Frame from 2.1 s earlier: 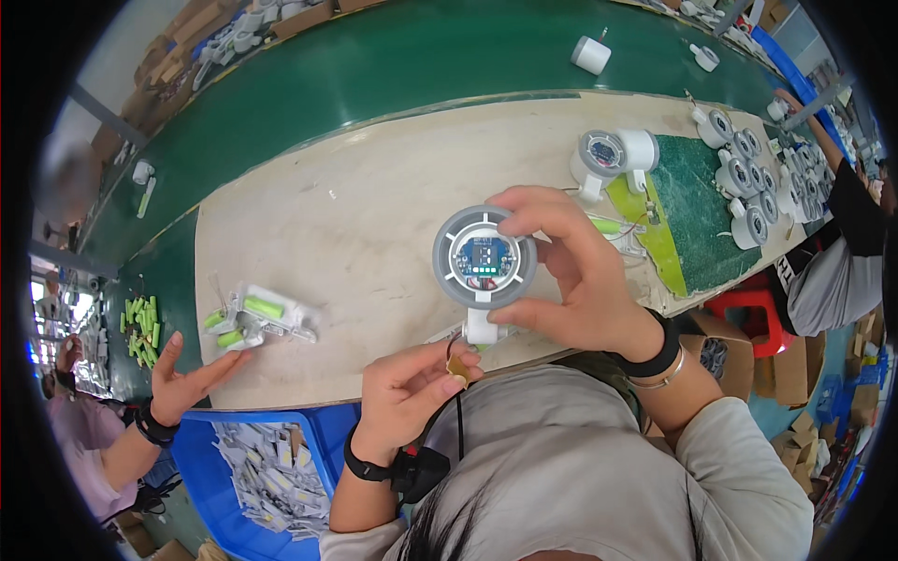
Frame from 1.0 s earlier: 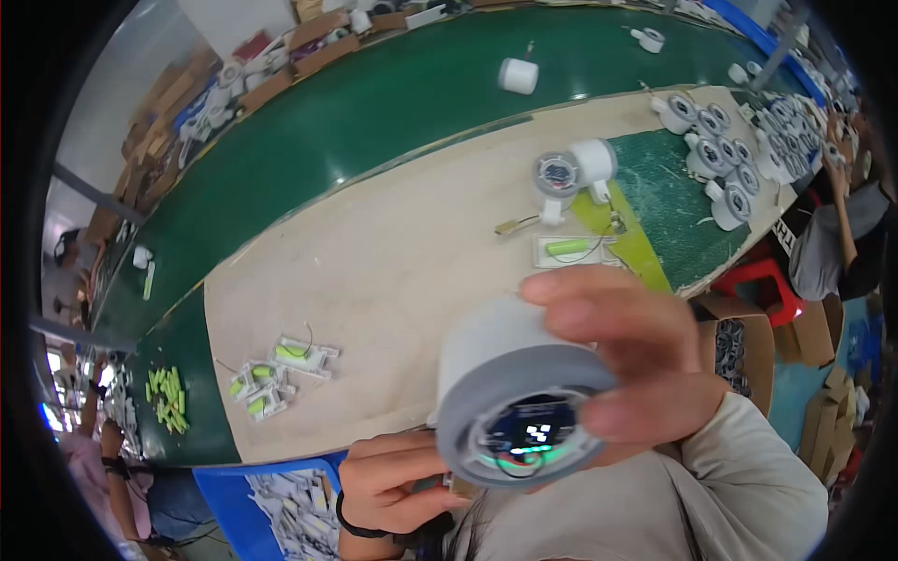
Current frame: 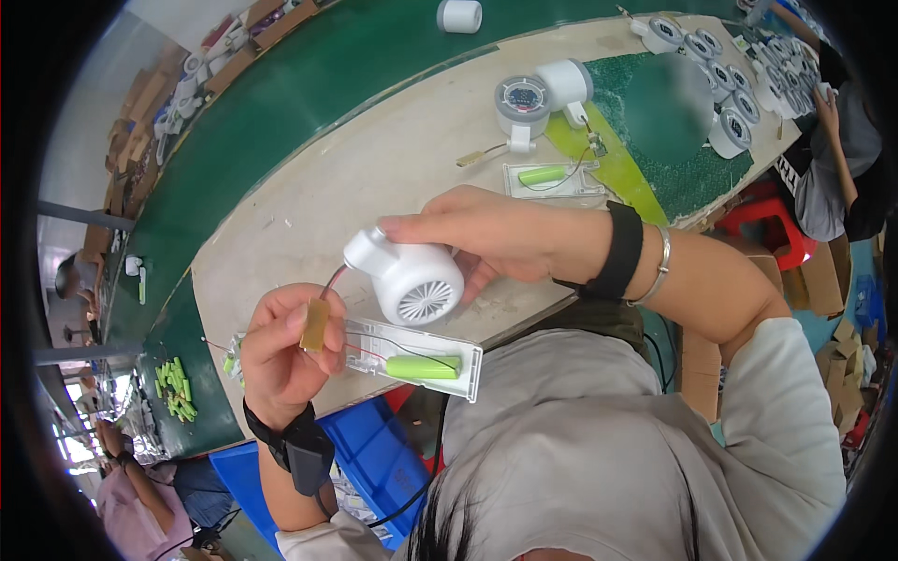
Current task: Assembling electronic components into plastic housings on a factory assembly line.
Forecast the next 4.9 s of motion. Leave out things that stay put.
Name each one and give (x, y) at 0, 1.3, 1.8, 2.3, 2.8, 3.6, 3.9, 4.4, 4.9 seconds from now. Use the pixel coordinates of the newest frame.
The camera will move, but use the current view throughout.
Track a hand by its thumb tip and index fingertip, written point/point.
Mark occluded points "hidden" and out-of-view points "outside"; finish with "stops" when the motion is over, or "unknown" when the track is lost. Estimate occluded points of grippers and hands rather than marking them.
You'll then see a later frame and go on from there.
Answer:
white fan head with grey rim: (417, 280) (340, 192) (276, 83) (239, 100) stops
white handle shell with green battery: (414, 362) (344, 244) (294, 100) (251, 119) stops
white fan head with grey rim: (459, 15) (459, 15) (459, 15) outside hidden hidden (322, 474) (315, 418) (384, 310)
white handle shell with green battery: (281, 326) (281, 326) (281, 326) (281, 326) (281, 326) (281, 326) (280, 319) (327, 259) (388, 260)
left hand: (288, 307)/(333, 302) (255, 164)/(275, 167) (290, 45)/(269, 51) (434, 4)/(432, 1) (366, 454)/(378, 428) (334, 441)/(331, 418) (318, 405)/(325, 382) (340, 289)/(357, 256) (314, 345)/(319, 330)
right hand: (383, 226)/(402, 269) (438, 218)/(427, 173) (536, 273)/(521, 256) (537, 284)/(522, 273) (486, 355)/(472, 340) (301, 283)/(308, 280) (288, 280)/(294, 281) (371, 220)/(376, 218) (430, 248)/(421, 248)

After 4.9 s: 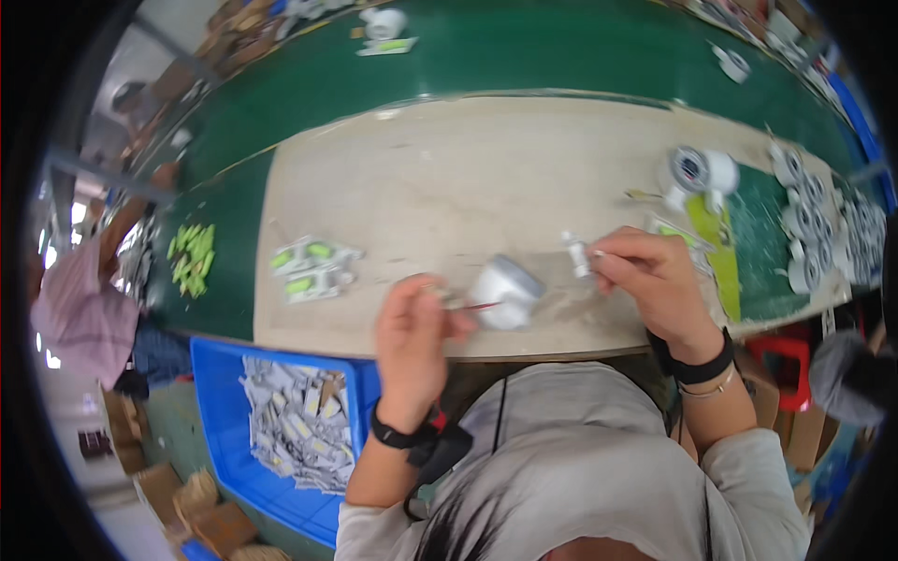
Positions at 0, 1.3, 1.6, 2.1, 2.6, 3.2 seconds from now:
white fan head with grey rim: (505, 292) (514, 318) stops
white handle shell with green battery: (577, 255) (601, 321) (587, 314) (585, 314) (572, 338) (533, 379)
left hand: (430, 293)/(438, 280) (512, 374)/(517, 356) (513, 378)/(521, 361) (516, 378)/(523, 363) (521, 377)/(525, 360) (511, 406)/(515, 388)
right hand: (599, 261)/(587, 257) (559, 373)/(562, 369) (548, 374)/(547, 373) (543, 372)/(545, 372) (543, 388)/(545, 384) (527, 354)/(511, 289)

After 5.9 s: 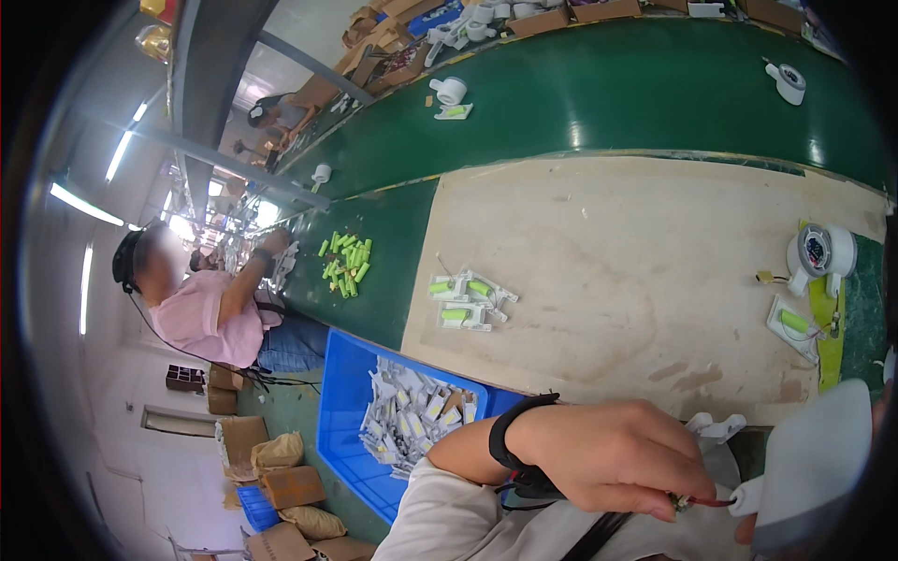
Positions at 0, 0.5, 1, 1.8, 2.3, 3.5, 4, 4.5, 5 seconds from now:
white fan head with grey rim: (817, 470) (735, 265) (546, 91) stops
white handle shell with green battery: (713, 426) (701, 337) (621, 115) stops
white fan head with grey rim: (790, 84) (790, 84) (790, 84) (790, 84) (790, 84) (752, 99) (663, 342) (638, 349) (644, 378)
white handle shell with green battery: (445, 288) hidden hidden (448, 286) (685, 354) (796, 374) (734, 440) (748, 446) (688, 350)
left hand: (662, 523)/(704, 499) (704, 255)/(721, 247) (597, 84)/(587, 78) (448, 263)/(446, 260) (675, 305)/(677, 298) (742, 120)/(748, 74) (645, 331)/(649, 271) (673, 290)/(673, 271) (627, 318)/(636, 301)

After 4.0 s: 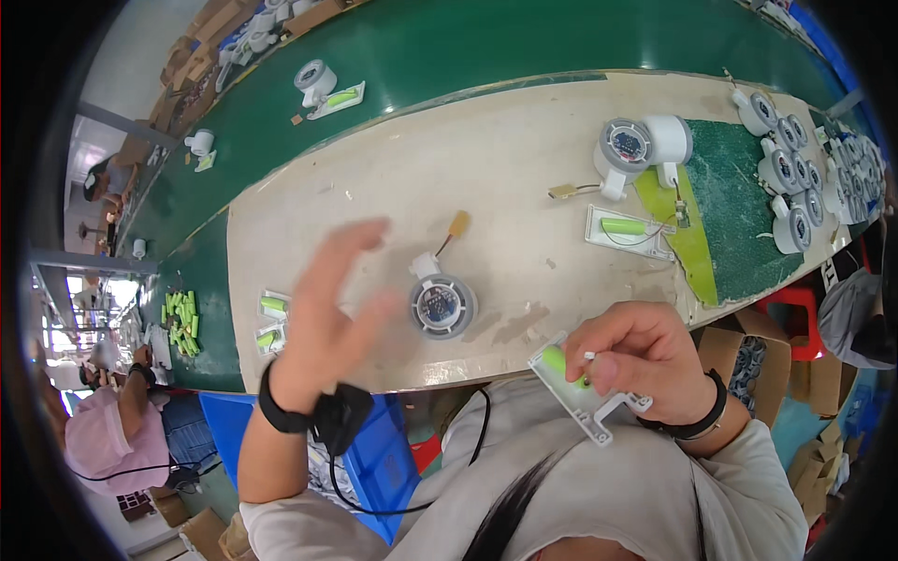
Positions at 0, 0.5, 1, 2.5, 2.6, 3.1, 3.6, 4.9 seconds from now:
white fan head with grey rim: (442, 304) (446, 314) (437, 350) (424, 358) (415, 358) (418, 344) (425, 342) (724, 398)
white handle shell with green battery: (578, 384) (613, 378) (461, 305) hidden (448, 339) (406, 294) (389, 295) hidden
left hand: (416, 301)/(396, 235) (460, 241)/(458, 222) (388, 293)/(397, 271) (403, 322)/(401, 301) (398, 323)/(402, 290) (388, 301)/(401, 262) (375, 267)/(390, 237) (342, 476)/(295, 432)
right hand: (592, 373)/(575, 357) (624, 365)/(616, 352) (442, 307)/(446, 307) (433, 318)/(429, 317) (431, 314)/(433, 309) (471, 373)/(460, 352) (468, 359)/(421, 339) (776, 339)/(743, 355)

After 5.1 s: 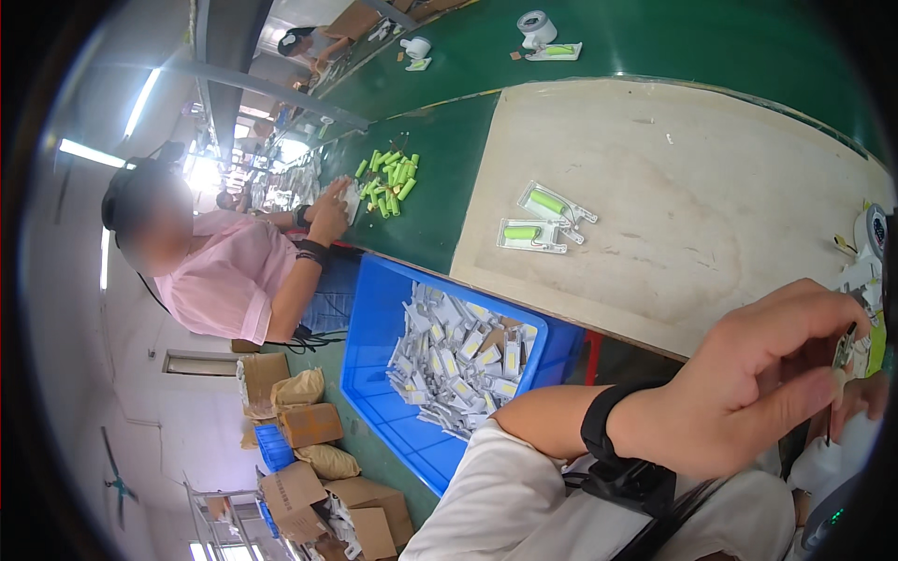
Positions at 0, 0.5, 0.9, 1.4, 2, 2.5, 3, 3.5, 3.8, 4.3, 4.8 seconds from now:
white fan head with grey rim: hidden hidden (853, 429) (833, 377) (830, 359) (823, 336) (799, 286) (696, 30) (652, 12) stops
white handle shell with green battery: hidden (885, 335) (839, 314) (750, 251) (757, 238) (745, 233) (768, 181) outside (611, 30) stops
left hand: (820, 394)/(863, 327) (844, 377)/(870, 327) (811, 345)/(833, 290) (756, 304)/(776, 258) (743, 289)/(762, 244) (735, 274)/(749, 235) (757, 187)/(762, 169) outside (595, 29)/(589, 32) (498, 214)/(498, 192) (542, 204)/(550, 184)

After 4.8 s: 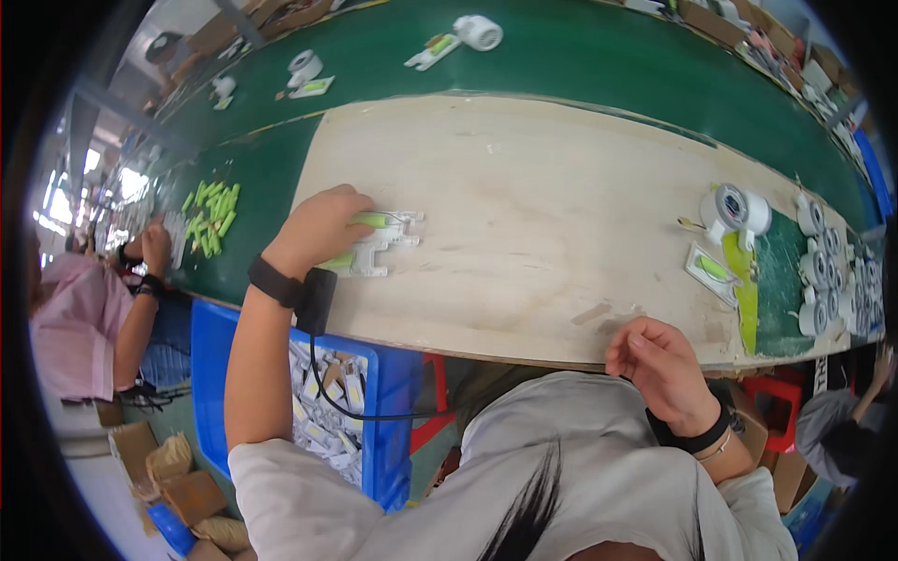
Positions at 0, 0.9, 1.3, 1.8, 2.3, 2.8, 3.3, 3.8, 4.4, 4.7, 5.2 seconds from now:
white handle shell with green battery: (377, 222) (666, 308) (730, 373) (760, 393) (764, 405) (701, 377) (694, 375) (666, 393) (687, 385) (672, 383) (649, 379)
white fan head with grey rim: (814, 317) (814, 317) (814, 317) (812, 317) (803, 326) (644, 307) (646, 320) (683, 317) (683, 319) (689, 319) (668, 318)
left hand: (361, 229)/(369, 208) (623, 316)/(629, 293) (704, 333)/(709, 301) (799, 312)/(818, 289) (777, 324)/(800, 293) (585, 322)/(603, 281) (559, 293)/(572, 274) (630, 353)/(635, 332) (636, 353)/(649, 341) (635, 343)/(649, 330) (602, 357)/(618, 343)
right hand: (637, 332)/(622, 342) (696, 308)/(700, 293) (732, 354)/(735, 346) (756, 391)/(754, 383) (761, 403)/(761, 392) (714, 384)/(713, 378) (712, 373)/(713, 365) (668, 361)/(671, 356) (670, 367)/(674, 362) (670, 368)/(679, 351) (715, 354)/(725, 307)

